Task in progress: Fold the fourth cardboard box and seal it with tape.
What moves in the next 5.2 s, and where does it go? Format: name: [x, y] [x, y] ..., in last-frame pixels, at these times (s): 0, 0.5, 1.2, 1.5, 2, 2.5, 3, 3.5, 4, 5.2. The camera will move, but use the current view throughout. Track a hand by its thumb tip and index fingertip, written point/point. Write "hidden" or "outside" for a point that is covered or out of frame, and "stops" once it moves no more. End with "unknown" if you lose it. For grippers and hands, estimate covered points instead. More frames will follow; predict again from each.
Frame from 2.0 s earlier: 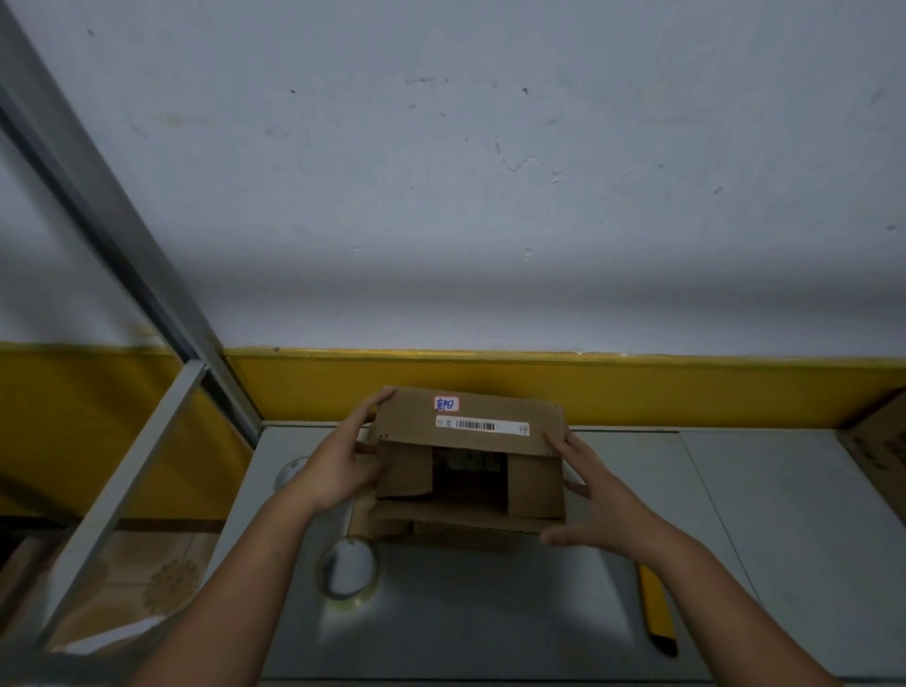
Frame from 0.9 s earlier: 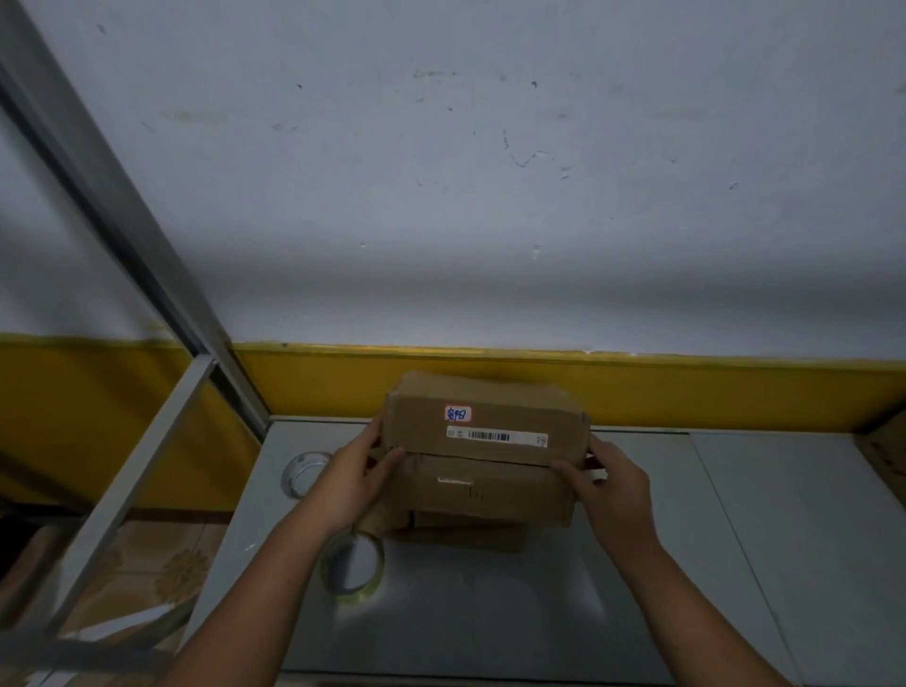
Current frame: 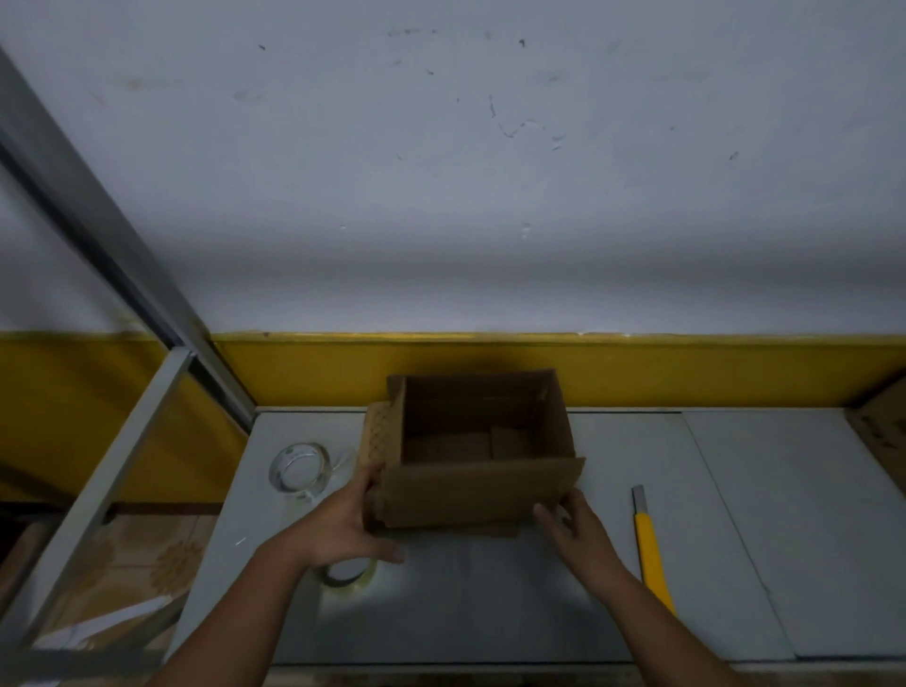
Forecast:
small brown cardboard box: [478, 453] [463, 453] [458, 460] [450, 459] [453, 470] [452, 469] [447, 469] [462, 479] stops
yellowish roll of clear tape: [345, 569] [345, 569] [345, 569] [345, 569] [345, 569] [345, 569] [338, 559] [356, 443] [431, 446] [404, 460]
left hand: [405, 554]/[395, 475] [391, 449]/[367, 499] [388, 449]/[382, 393] [372, 439]/[374, 381] [396, 462]/[399, 450] [376, 456]/[370, 443] [341, 598]/[348, 591] [374, 483]/[381, 467] [429, 476]/[438, 463] [427, 441]/[389, 477]
right hand: [533, 508]/[546, 482] [547, 453]/[535, 476] [565, 442]/[553, 441] [543, 433]/[521, 442] [557, 439]/[558, 433] [525, 443]/[527, 439] [519, 439]/[516, 433] [403, 448]/[405, 386] [473, 405]/[466, 406] [585, 382]/[581, 393]

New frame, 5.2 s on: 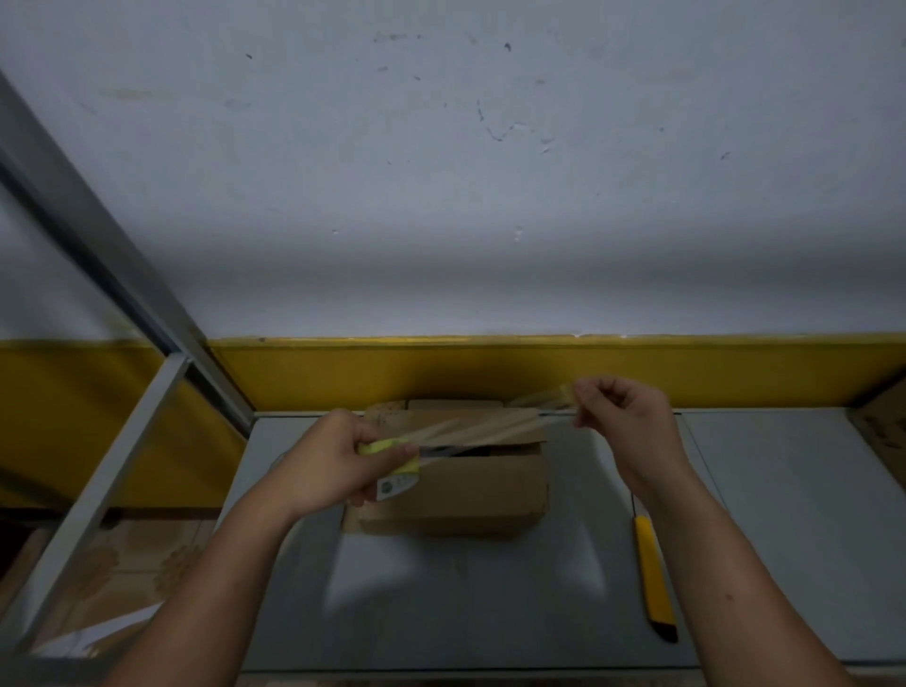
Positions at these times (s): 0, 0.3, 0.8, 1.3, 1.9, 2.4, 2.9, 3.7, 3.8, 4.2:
small brown cardboard box: [456, 472] [456, 472] [459, 470] [463, 474] [464, 477] [460, 475] [456, 476] [450, 474] [448, 474] [436, 475]
left hand: [418, 446]/[381, 483] [428, 438]/[378, 461] [417, 452]/[382, 468] [437, 452]/[398, 464] [437, 463]/[403, 469] [427, 458]/[393, 471] [422, 455]/[382, 486] [424, 460]/[399, 470] [425, 460]/[400, 470] [420, 432]/[384, 451]
right hand: [577, 385]/[574, 397] [564, 415]/[562, 428] [543, 431]/[538, 444] [553, 453]/[547, 469] [557, 453]/[552, 466] [550, 448]/[546, 458] [546, 453]/[544, 466] [535, 480]/[536, 480] [545, 447]/[544, 446] [441, 537]/[474, 432]

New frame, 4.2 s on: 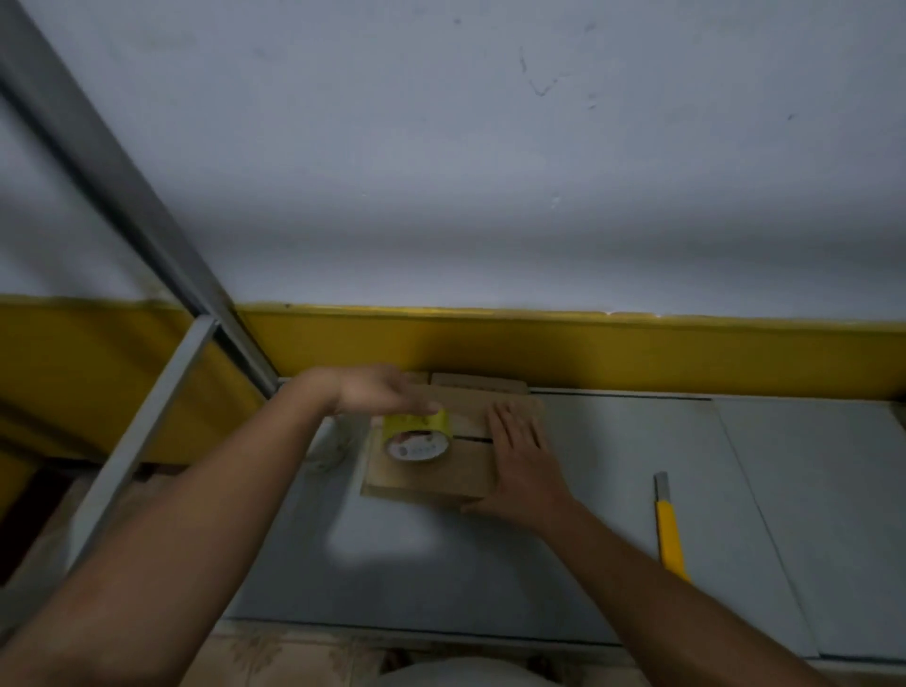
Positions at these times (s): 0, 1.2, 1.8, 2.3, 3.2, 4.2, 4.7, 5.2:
small brown cardboard box: [456, 448] [372, 437] [364, 436] [454, 429] [508, 454] stops
yellowish roll of clear tape: [416, 433] [314, 421] [330, 435] [420, 509] [441, 517] [474, 558] stops
yellow utility knife: [670, 533] [670, 533] [670, 533] [670, 533] [670, 533] [539, 558] [536, 549] [538, 557]
left hand: [442, 404]/[404, 421] [355, 415]/[308, 411] [368, 429]/[339, 431] [438, 470]/[442, 484] [449, 481]/[452, 486] [498, 521]/[501, 526] [497, 515]/[484, 499] [491, 521]/[483, 501]
right hand: [459, 508]/[495, 407] [450, 499]/[494, 405] [458, 501]/[492, 406] [562, 455]/[533, 386] [650, 485]/[696, 473] [549, 581]/[537, 574] [548, 567]/[538, 555] [555, 580]/[541, 573]

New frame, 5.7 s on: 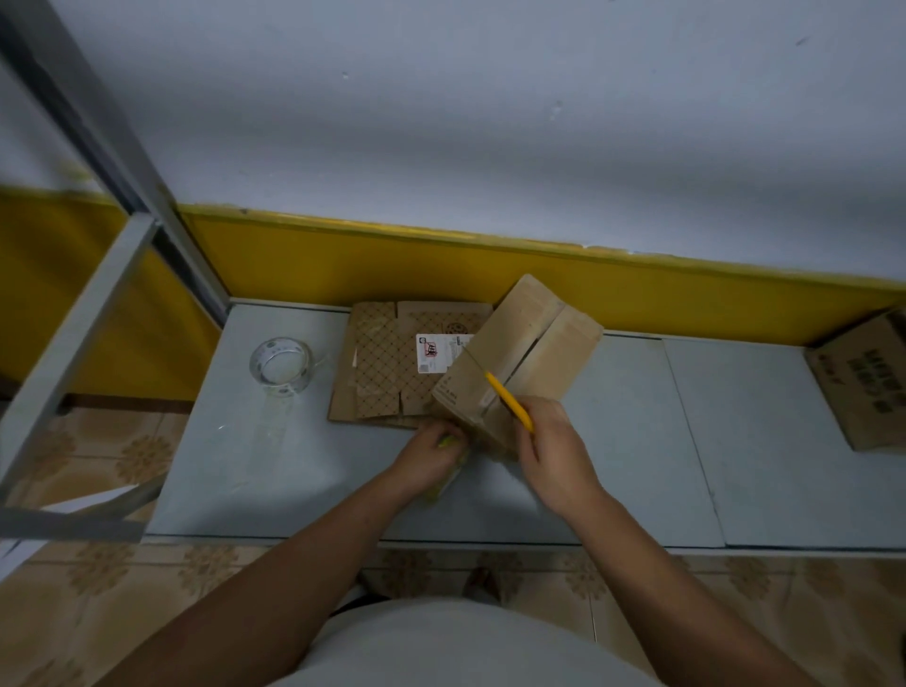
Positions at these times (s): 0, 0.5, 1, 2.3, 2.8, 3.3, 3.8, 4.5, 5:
small brown cardboard box: [518, 363] [513, 363] [517, 364] [518, 369] [518, 369] [518, 369] [526, 363] [524, 365] [461, 351]
yellowish roll of clear tape: [444, 466] [441, 479] [445, 488] [403, 422] [358, 463] [357, 465] [414, 489] stops
yellow utility knife: [510, 401] [504, 386] [516, 396] [531, 483] [528, 477] [536, 480] [601, 509] stops
left hand: [465, 436]/[471, 445] [463, 436]/[463, 450] [466, 441]/[455, 417] [414, 432]/[422, 417] [386, 497]/[395, 479] [389, 507]/[410, 460] [469, 425]/[478, 398] [473, 422]/[483, 402] [454, 429]/[447, 410]
right hand: [524, 423]/[510, 413] [517, 406]/[511, 382] [528, 421]/[518, 399] [545, 510]/[540, 480] [548, 495]/[538, 468] [567, 480]/[554, 451] [481, 426]/[493, 409] [493, 437]/[552, 385] [470, 427]/[499, 359]

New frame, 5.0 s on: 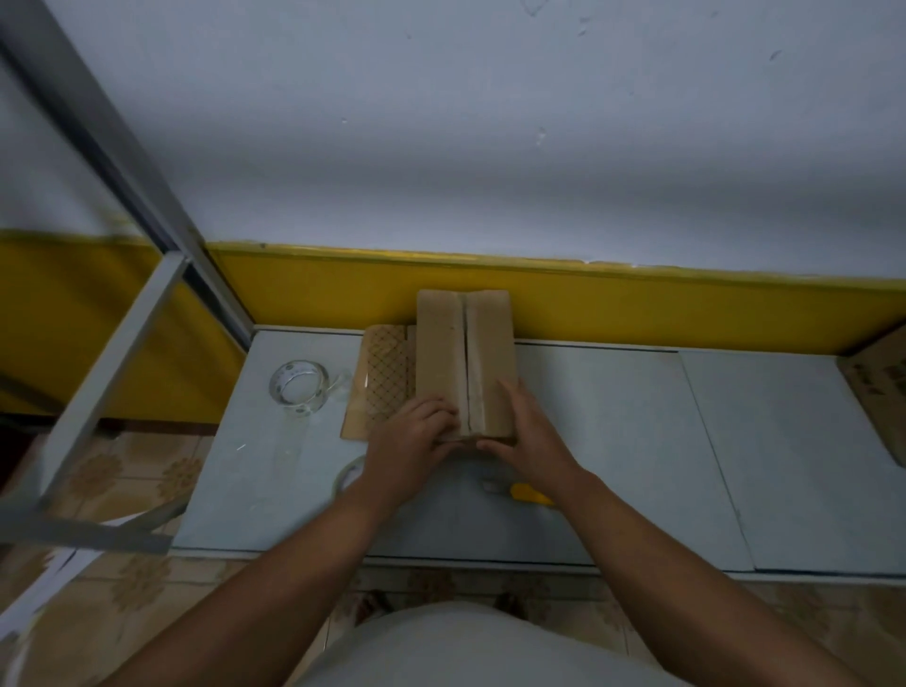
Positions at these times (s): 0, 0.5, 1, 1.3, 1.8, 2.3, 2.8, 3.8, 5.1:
small brown cardboard box: [466, 368] [467, 370] [503, 383] stops
yellowish roll of clear tape: [353, 479] [355, 501] [370, 511] [403, 499] [451, 517] [408, 493] [377, 460] [388, 430] [481, 484]
yellow utility knife: [528, 493] [528, 493] [528, 493] [528, 493] [528, 493] [528, 493] [528, 493] [528, 493] [566, 499]
left hand: [458, 445]/[451, 427] [392, 498]/[373, 483] [404, 509]/[407, 498] [429, 497]/[436, 486] [450, 484]/[438, 512] [413, 447]/[391, 483] [414, 428]/[352, 444] [413, 437]/[355, 443] [473, 458]/[442, 489]
right hand: [475, 443]/[502, 376] [461, 463]/[464, 443] [415, 508]/[415, 442] [441, 491]/[449, 446] [485, 452]/[477, 457] [525, 420]/[518, 426] [529, 414]/[527, 419] [528, 436]/[527, 442] [555, 518]/[562, 486]

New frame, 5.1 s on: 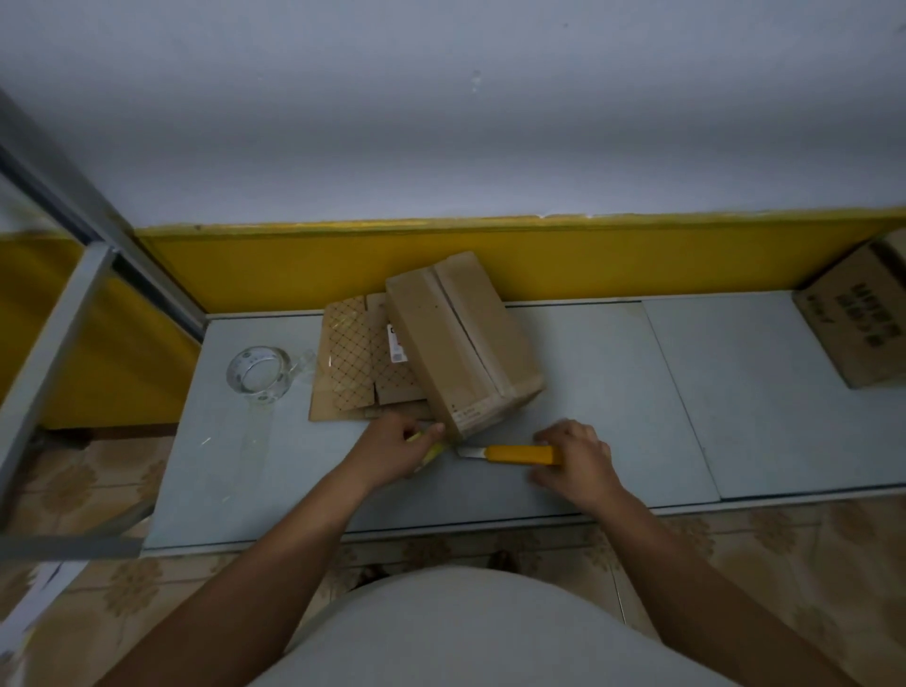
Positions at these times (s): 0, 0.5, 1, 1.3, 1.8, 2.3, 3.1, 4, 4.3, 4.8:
yellowish roll of clear tape: [423, 448] [414, 449] [405, 445] [406, 439] [405, 441] [398, 439] [351, 442] [341, 446] stops
yellow utility knife: [517, 453] [511, 497] [450, 468] [444, 468] [442, 462] [450, 475] [492, 474] [505, 472] stops
left hand: [442, 426]/[413, 460] [425, 435]/[414, 460] [424, 441]/[419, 444] [418, 439]/[425, 430] [425, 437]/[426, 436] [416, 434]/[418, 434] [379, 467]/[381, 457] [399, 442]/[395, 432] [435, 437]/[428, 424] [416, 429]/[418, 422]
right hand: [530, 475]/[535, 444] [539, 519]/[539, 508] [474, 488]/[481, 497] [470, 484]/[476, 501] [458, 469]/[470, 510] [460, 475]/[472, 515] [516, 483]/[510, 464] [556, 402]/[555, 389] [532, 385]/[533, 375] [518, 413]/[521, 381]

